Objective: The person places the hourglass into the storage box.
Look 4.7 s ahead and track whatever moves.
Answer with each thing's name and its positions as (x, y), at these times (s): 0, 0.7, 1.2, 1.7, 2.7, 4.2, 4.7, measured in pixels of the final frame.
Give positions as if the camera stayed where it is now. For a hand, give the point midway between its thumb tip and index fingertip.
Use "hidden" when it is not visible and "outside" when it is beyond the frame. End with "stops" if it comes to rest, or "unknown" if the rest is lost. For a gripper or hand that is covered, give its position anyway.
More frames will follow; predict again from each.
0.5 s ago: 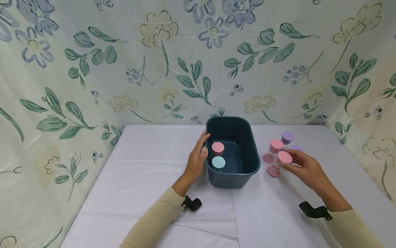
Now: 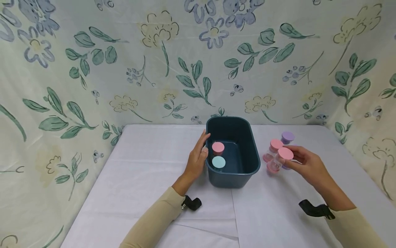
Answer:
pink hourglass: (280, 161) (283, 154) (282, 149) (280, 148) (266, 142) (248, 154) (245, 156)
right hand: (287, 154) (290, 148) (289, 142) (286, 140) (272, 134) (250, 146) (247, 150)

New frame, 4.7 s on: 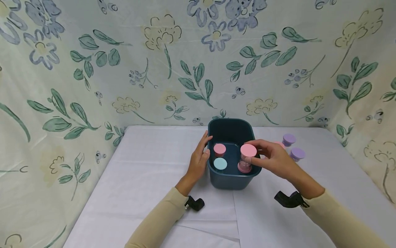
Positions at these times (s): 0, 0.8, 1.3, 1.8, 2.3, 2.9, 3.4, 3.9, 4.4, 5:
pink hourglass: (247, 158) (241, 162) (238, 164) (238, 165) (237, 166) stops
right hand: (249, 153) (244, 157) (241, 161) (241, 162) (241, 164) (240, 165) stops

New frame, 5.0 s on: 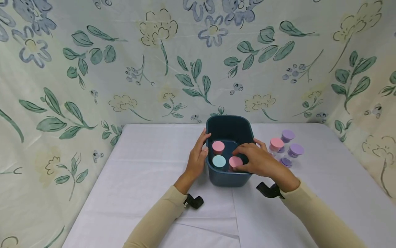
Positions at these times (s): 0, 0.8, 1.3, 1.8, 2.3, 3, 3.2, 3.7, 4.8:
right hand: (237, 162) (239, 158) (247, 153) (257, 147) (267, 144) (283, 139) (288, 137) (294, 138) (299, 138)

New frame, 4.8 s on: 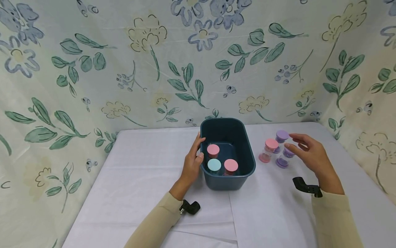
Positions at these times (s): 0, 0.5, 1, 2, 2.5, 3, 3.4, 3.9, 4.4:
right hand: (293, 140) (292, 143) (291, 148) (293, 151) (293, 150) (294, 148) (295, 147) (297, 146) (298, 143)

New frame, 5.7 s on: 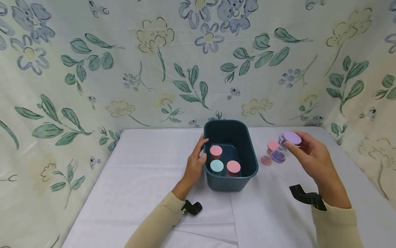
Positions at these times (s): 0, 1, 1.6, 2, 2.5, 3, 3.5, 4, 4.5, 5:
purple hourglass: (285, 147) (274, 147) (260, 147) (255, 148) (249, 147) (247, 143) (244, 143) (241, 146) (240, 148) (236, 150)
right hand: (292, 138) (279, 140) (265, 140) (259, 141) (252, 139) (250, 134) (247, 135) (243, 139) (242, 143) (239, 147)

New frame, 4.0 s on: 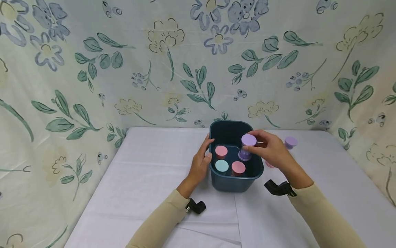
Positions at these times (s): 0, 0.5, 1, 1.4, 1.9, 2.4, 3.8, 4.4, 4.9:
purple hourglass: (247, 147) (245, 150) (242, 152) (241, 152) (240, 154) stops
right hand: (249, 141) (248, 145) (245, 149) (244, 150) (243, 153) (243, 154) (241, 154) (242, 147) (256, 137)

